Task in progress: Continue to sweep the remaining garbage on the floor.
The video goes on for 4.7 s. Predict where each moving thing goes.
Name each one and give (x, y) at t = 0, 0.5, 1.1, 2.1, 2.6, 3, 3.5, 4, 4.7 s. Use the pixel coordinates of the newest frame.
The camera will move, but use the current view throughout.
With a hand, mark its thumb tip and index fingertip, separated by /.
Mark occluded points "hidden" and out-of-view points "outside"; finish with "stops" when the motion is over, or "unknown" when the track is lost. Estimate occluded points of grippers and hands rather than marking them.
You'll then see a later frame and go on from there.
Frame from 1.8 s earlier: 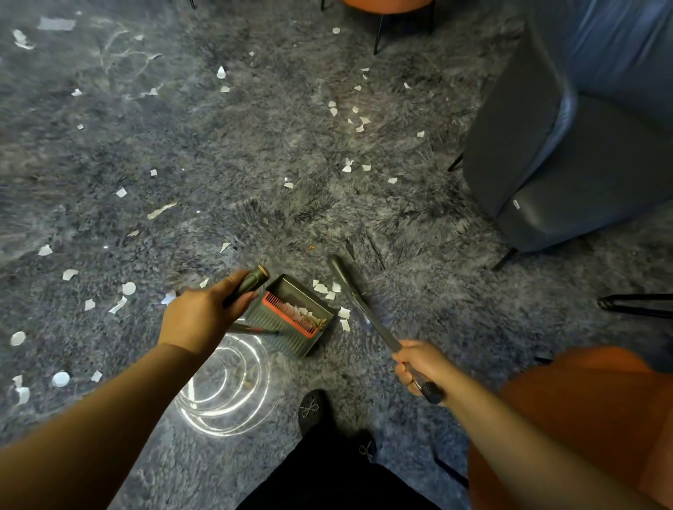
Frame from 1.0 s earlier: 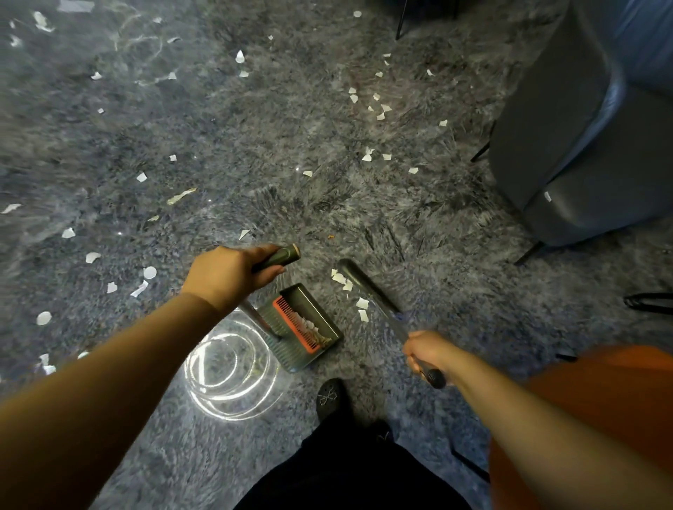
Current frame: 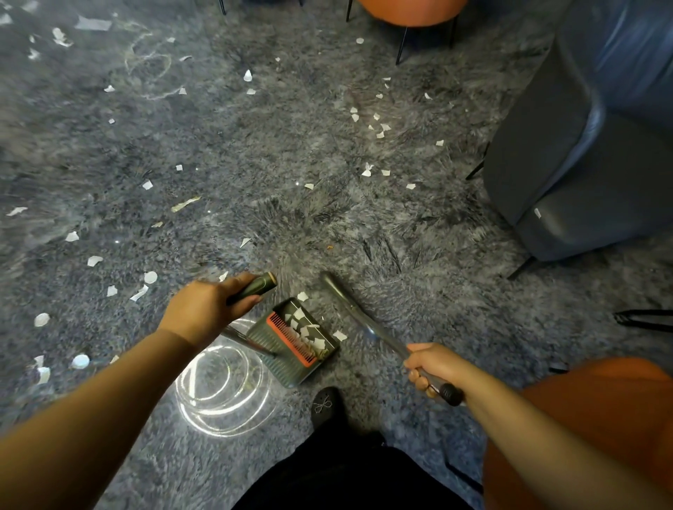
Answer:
green dustpan with orange comb: (291, 341) (290, 353) (248, 360) (211, 357) (220, 417) outside outside outside hidden
long-handled broom: (376, 329) (349, 354) (336, 344) (313, 363) (337, 422) outside outside outside hidden
pile of white paper scraps: (306, 328) (304, 343) (264, 348) (227, 347) (239, 404) outside outside hidden hidden
left hand: (253, 300)/(252, 273) (256, 321)/(254, 291) (193, 321)/(191, 293) (178, 313)/(176, 291) (182, 365)/(184, 342) (205, 468)/(219, 427) outside unknown
right hand: (408, 364)/(408, 346) (381, 388)/(376, 369) (364, 391)/(353, 378) (345, 416)/(347, 386) (349, 491)/(346, 470) outside outside outside unknown

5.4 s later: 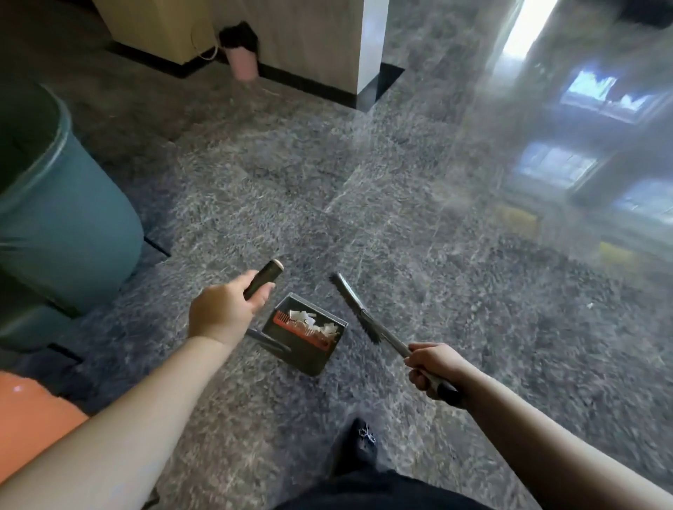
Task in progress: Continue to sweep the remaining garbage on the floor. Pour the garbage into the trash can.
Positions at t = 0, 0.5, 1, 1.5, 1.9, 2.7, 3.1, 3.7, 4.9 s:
green dustpan with orange comb: (302, 333) (286, 185) (259, 104) (222, 41) (202, 4) outside outside outside outside
long-handled broom: (381, 329) (345, 192) (307, 106) (263, 45) (240, 10) outside outside outside outside
pile of white paper scraps: (312, 324) (293, 177) (263, 99) (226, 37) (204, 1) outside outside outside outside
left hand: (270, 284)/(258, 273) (258, 144)/(249, 143) (232, 71)/(223, 73) (194, 13)/(184, 19) outside outside outside outside outside
right hand: (409, 366)/(401, 359) (364, 207)/(365, 211) (323, 118)/(322, 112) (279, 55)/(278, 52) (255, 20)/(253, 16) outside outside outside outside

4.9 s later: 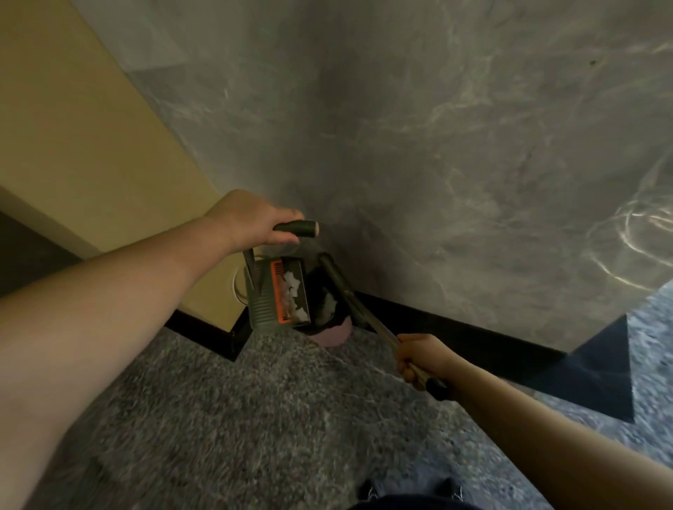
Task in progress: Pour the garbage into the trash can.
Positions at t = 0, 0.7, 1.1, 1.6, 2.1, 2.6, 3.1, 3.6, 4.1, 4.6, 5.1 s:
green dustpan with orange comb: (278, 292) (287, 278) (296, 278) (303, 279) (304, 283) (306, 300) (313, 291) (317, 300) (326, 291) (331, 291) (303, 301)
long-handled broom: (372, 320) (359, 313) (365, 313) (368, 313) (372, 316) (377, 323) (379, 324) (387, 327) (391, 325) (392, 326) (373, 315)
pile of white paper scraps: (294, 295) (303, 282) (316, 287) (312, 286) (315, 285) (321, 294) (326, 302) (324, 304) hidden hidden hidden
left hand: (298, 236)/(304, 218) (333, 249)/(343, 227) (344, 248)/(356, 229) (353, 242)/(365, 221) (373, 252)/(385, 231) (393, 281)/(403, 260) (396, 256)/(404, 233) (403, 277)/(414, 256) (399, 267)/(408, 245) (398, 268)/(405, 247) (326, 220)/(330, 194)
right hand: (399, 359)/(389, 355) (384, 350)/(373, 337) (387, 349)/(378, 340) (390, 345)/(382, 328) (398, 347)/(391, 328) (400, 355)/(394, 335) (407, 362)/(398, 343) (409, 359)/(397, 344) (415, 357)/(403, 345) (416, 358)/(404, 343) (402, 362)/(389, 354)

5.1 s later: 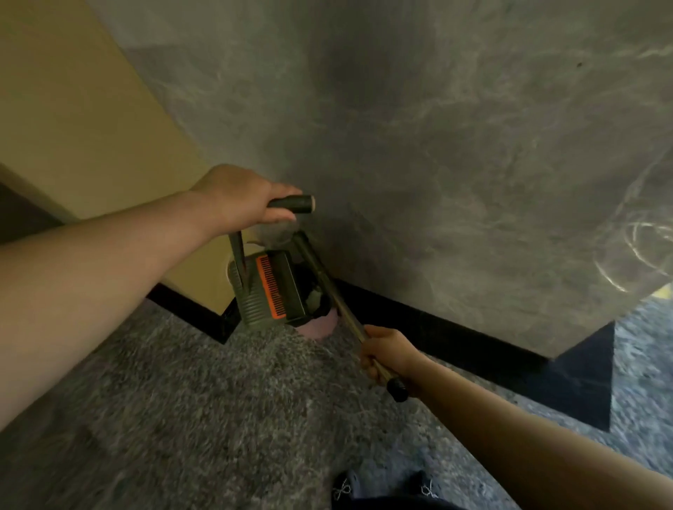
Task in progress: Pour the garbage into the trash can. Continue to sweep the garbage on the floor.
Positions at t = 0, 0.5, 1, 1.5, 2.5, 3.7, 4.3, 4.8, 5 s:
green dustpan with orange comb: (269, 288) (218, 426) outside outside hidden hidden hidden hidden hidden
long-handled broom: (342, 307) (316, 385) outside outside hidden hidden hidden hidden hidden
left hand: (297, 210)/(305, 185) (190, 293)/(190, 260) outside/(185, 496) outside unknown
right hand: (366, 355)/(354, 346) (351, 443)/(342, 435) outside outside unknown

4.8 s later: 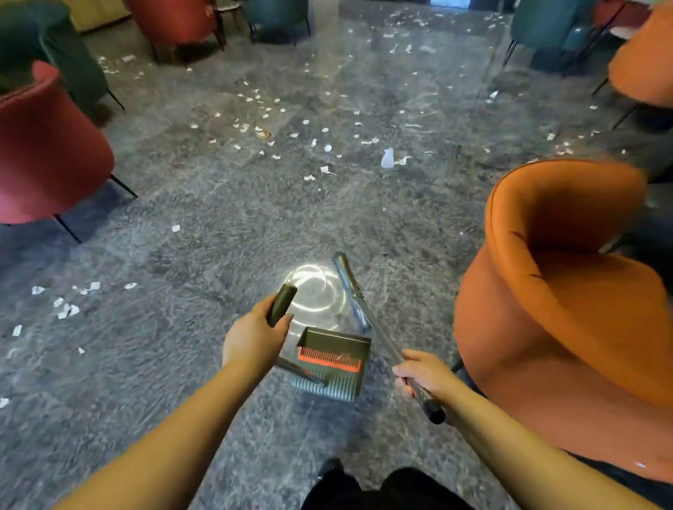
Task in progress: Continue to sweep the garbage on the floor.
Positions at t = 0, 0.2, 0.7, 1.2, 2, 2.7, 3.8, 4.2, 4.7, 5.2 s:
green dustpan with orange comb: (330, 363) (322, 293) (331, 184) (332, 164) (337, 151) (385, 92) (403, 60) (405, 53) (402, 49) (396, 51)
long-handled broom: (376, 326) (373, 275) (384, 200) (374, 202) (378, 176) (426, 114) (450, 71) (448, 71) (439, 76) (420, 81)
left hand: (288, 310)/(276, 291) (296, 248)/(286, 237) (315, 162)/(308, 155) (322, 148)/(320, 142) (326, 135)/(324, 133) (368, 78)/(364, 75) (397, 46)/(394, 45) (398, 43)/(396, 41) (397, 42)/(395, 41) (391, 43)/(389, 43)
right hand: (394, 374)/(393, 370) (386, 315)/(385, 315) (389, 222)/(393, 223) (372, 215)/(375, 217) (374, 188)/(383, 187) (424, 122)/(431, 127) (451, 75)/(451, 81) (450, 80)/(450, 75) (440, 81)/(439, 85) (426, 83)/(426, 89)

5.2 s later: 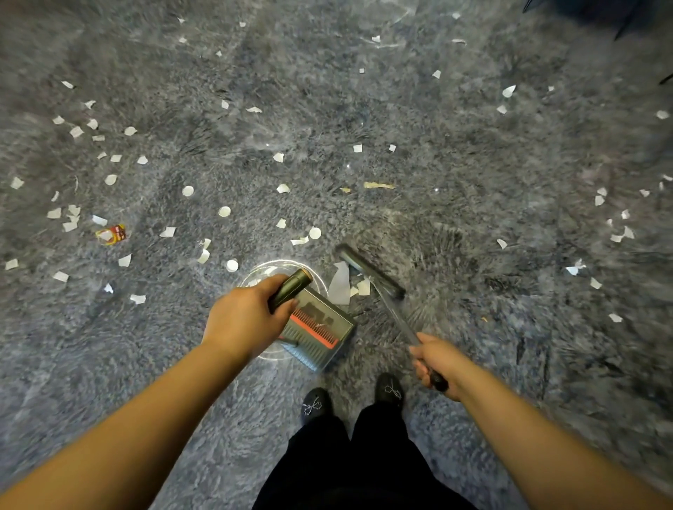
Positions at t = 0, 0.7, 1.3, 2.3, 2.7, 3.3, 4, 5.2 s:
green dustpan with orange comb: (314, 330) (296, 330) (279, 344) (269, 419) (229, 436) (191, 446) (168, 484) (166, 484)
long-handled broom: (395, 311) (391, 295) (355, 368) (361, 413) (341, 405) (293, 462) (320, 478) (254, 496)
large pale paper piece: (340, 284) (340, 284) (307, 305) (296, 305) (297, 305) (252, 337) (239, 349) (247, 351)
small cream paper scraps: (362, 287) (362, 287) hidden (323, 321) (328, 327) (317, 335) (303, 344) (265, 363)
left hand: (297, 296)/(292, 274) (282, 288)/(279, 258) (271, 290)/(267, 258) (239, 373)/(232, 338) (181, 387)/(178, 349) (159, 384)/(156, 346) (141, 415)/(143, 372) (131, 426)/(130, 383)
right hand: (412, 354)/(411, 338) (408, 330)/(412, 315) (386, 405)/(387, 385) (378, 480)/(388, 440) (358, 472)/(365, 434) outside/(329, 493) outside/(348, 499) outside/(289, 507)

